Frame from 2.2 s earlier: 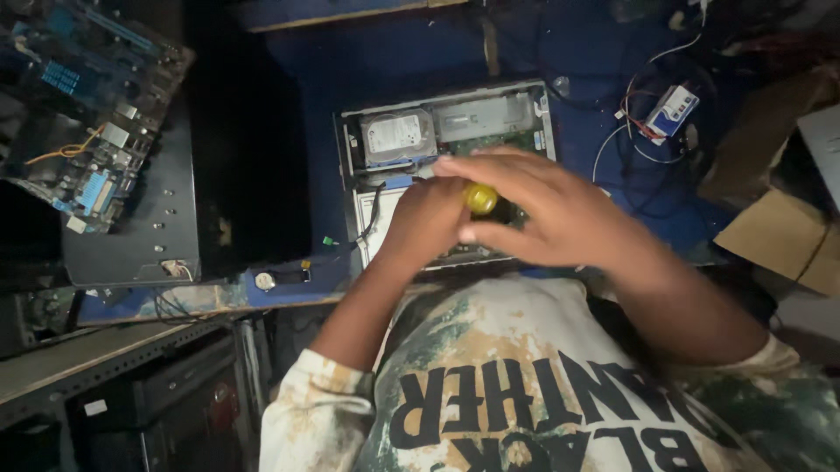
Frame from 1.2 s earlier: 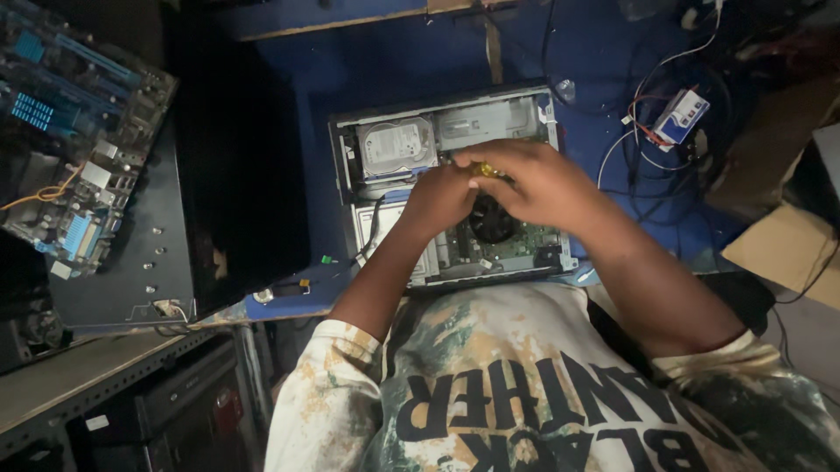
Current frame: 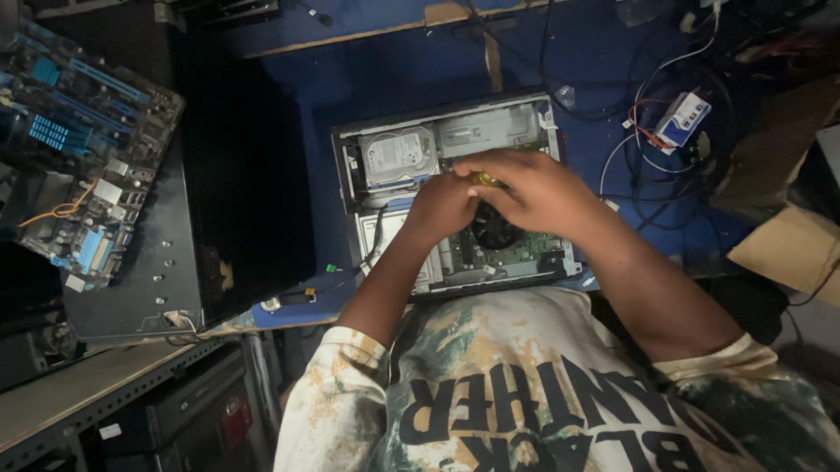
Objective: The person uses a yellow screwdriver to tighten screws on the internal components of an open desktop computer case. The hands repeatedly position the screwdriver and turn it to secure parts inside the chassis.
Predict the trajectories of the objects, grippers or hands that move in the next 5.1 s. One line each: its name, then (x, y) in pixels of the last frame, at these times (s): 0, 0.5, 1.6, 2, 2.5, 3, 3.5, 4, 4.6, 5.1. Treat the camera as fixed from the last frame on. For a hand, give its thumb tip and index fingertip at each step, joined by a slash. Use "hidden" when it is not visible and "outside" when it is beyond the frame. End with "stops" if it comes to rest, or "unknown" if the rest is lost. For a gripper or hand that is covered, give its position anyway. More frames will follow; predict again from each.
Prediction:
yellow screwdriver: (483, 178) (492, 179) (479, 207) (479, 219) (586, 169) (522, 250) (488, 273) (485, 280) (508, 287) (565, 320)
small metal screw: (160, 300) (160, 300) (160, 300) (160, 300) (240, 277) (309, 256) (370, 238) (378, 240) (393, 252) hidden
left hand: (476, 194)/(480, 187) (486, 193)/(483, 173) (491, 201)/(483, 179) (471, 235)/(452, 202) (169, 317)/(140, 309) (295, 300)/(290, 292) (361, 249)/(361, 233) (371, 252)/(374, 236) (390, 260)/(397, 249) (459, 291)/(471, 284)
right hand: (472, 191)/(459, 164) (476, 194)/(506, 178) (504, 214)/(499, 195) (468, 232)/(473, 205) (714, 182)/(690, 191) (597, 314)/(574, 293) (575, 317)/(560, 302) (574, 312)/(561, 297) (623, 315)/(605, 300) (622, 373)/(617, 352)

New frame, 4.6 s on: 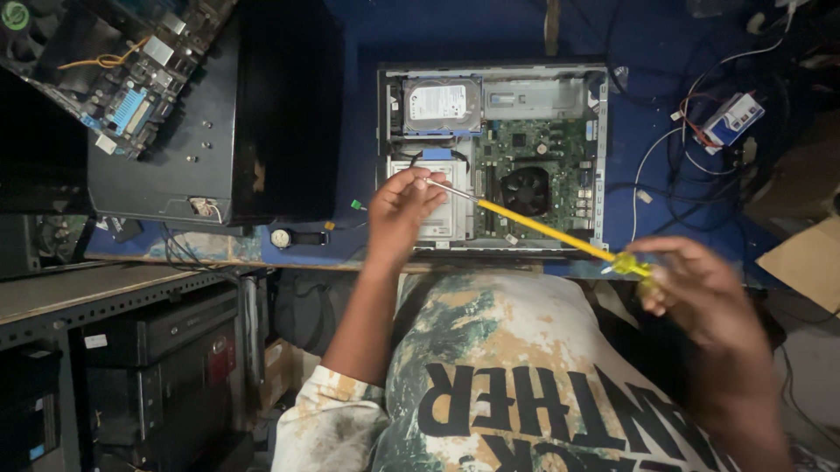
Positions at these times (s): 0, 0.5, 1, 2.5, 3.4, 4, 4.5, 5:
yellow screwdriver: (541, 228) (601, 261) (563, 252) (544, 251) (535, 243) (526, 253) (536, 236) (554, 216)
left hand: (423, 184)/(430, 175) (484, 235)/(498, 229) (502, 243)/(514, 239) (538, 255)/(547, 238) (544, 264)/(558, 222) (541, 256)/(544, 233) (521, 241)/(527, 226) (534, 226)/(539, 210)
right hand: (656, 272)/(639, 256) (670, 300)/(670, 274) (565, 276)/(564, 244) (525, 265)/(564, 240) (552, 261)/(539, 241) (533, 254)/(560, 240) (536, 257)/(531, 219) (551, 240)/(554, 192)

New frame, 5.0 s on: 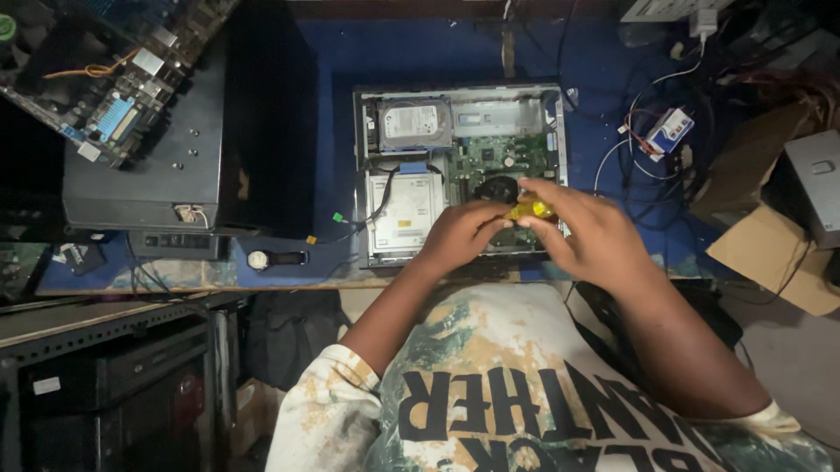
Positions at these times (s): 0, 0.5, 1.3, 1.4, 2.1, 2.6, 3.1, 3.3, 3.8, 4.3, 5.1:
yellow screwdriver: (525, 210) (527, 209) (526, 205) (530, 209) hidden hidden (484, 216) hidden hidden hidden hidden
left hand: (507, 224)/(510, 210) (506, 222)/(511, 209) (514, 223)/(511, 204) (510, 220)/(512, 211) (501, 214)/(506, 192) (512, 214)/(515, 193) (494, 213)/(495, 211) (497, 221)/(502, 207) (497, 234)/(506, 198) (497, 228)/(505, 205) (507, 226)/(518, 199)
right hand: (524, 227)/(523, 181) (524, 226)/(525, 181) (516, 202)/(555, 206) (518, 205)/(558, 215) (510, 208)/(531, 189) (515, 214)/(530, 190) (482, 194)/(524, 205) (483, 205)/(528, 206) (497, 227)/(518, 217) (527, 242)/(517, 216) (506, 207)/(539, 206)

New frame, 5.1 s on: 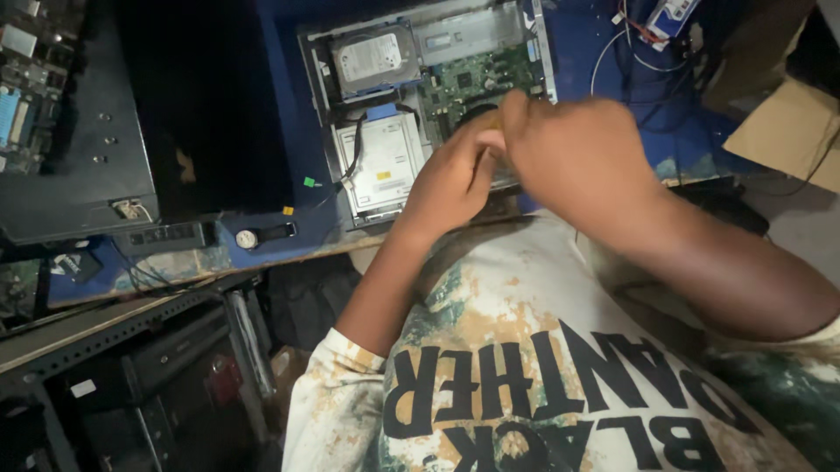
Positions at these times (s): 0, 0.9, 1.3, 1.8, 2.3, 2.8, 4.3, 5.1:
left hand: (496, 158)/(506, 123) (486, 162)/(491, 149) (502, 160)/(494, 135) (502, 185)/(495, 152) (507, 162)/(501, 160) (505, 131)/(506, 106) (538, 142)/(525, 116) (550, 144)/(521, 86)
right hand: (489, 137)/(529, 128) (506, 177)/(488, 131) (467, 172)/(519, 157) (465, 184)/(464, 158) (442, 191)/(494, 184) (489, 141)/(459, 107) (479, 116)/(532, 105) (504, 158)/(509, 123)

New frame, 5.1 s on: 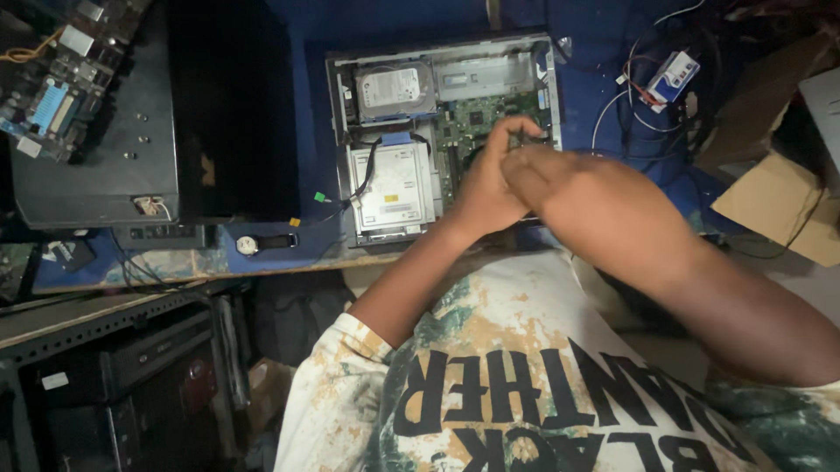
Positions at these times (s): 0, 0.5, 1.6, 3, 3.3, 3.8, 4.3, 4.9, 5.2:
yellow screwdriver: hidden hidden hidden (536, 173) (527, 193) (595, 166) (596, 159) (607, 164) (600, 167)
left hand: (555, 189)/(533, 133) (545, 199)/(540, 146) (543, 193)/(537, 164) (561, 182)/(540, 157) (553, 193)/(542, 157) (593, 182)/(605, 165) (581, 178)/(599, 162) (596, 182)/(610, 168) (590, 185)/(604, 173)
right hand: (514, 199)/(522, 166) (505, 210)/(512, 173) (547, 211)/(523, 165) (531, 175)/(558, 163) (556, 202)/(543, 183) (599, 181)/(616, 153) (605, 170)/(623, 144) (623, 175)/(640, 149) (627, 182)/(627, 148)

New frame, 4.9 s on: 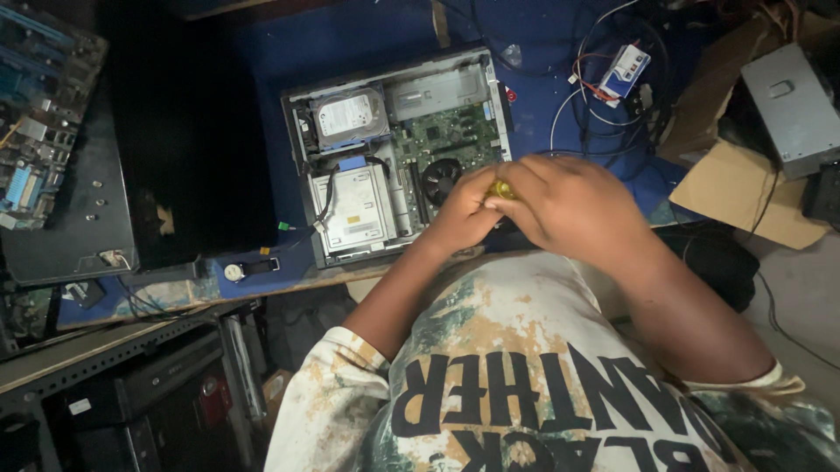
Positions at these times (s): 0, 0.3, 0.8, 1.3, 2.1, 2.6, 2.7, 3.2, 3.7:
left hand: (507, 202)/(517, 188) (505, 204)/(516, 192) (505, 212)/(509, 195) (504, 215)/(513, 178) (499, 221)/(506, 216) (491, 207)/(493, 189) (487, 209)/(492, 171) (483, 210)/(489, 182) (495, 208)/(492, 182)
right hand: (496, 207)/(508, 182) (498, 213)/(493, 183) (489, 222)/(511, 205) (474, 230)/(515, 214) (491, 222)/(491, 195) (482, 216)/(490, 201) (508, 225)/(487, 194) (480, 200)/(496, 184) (465, 206)/(496, 193)

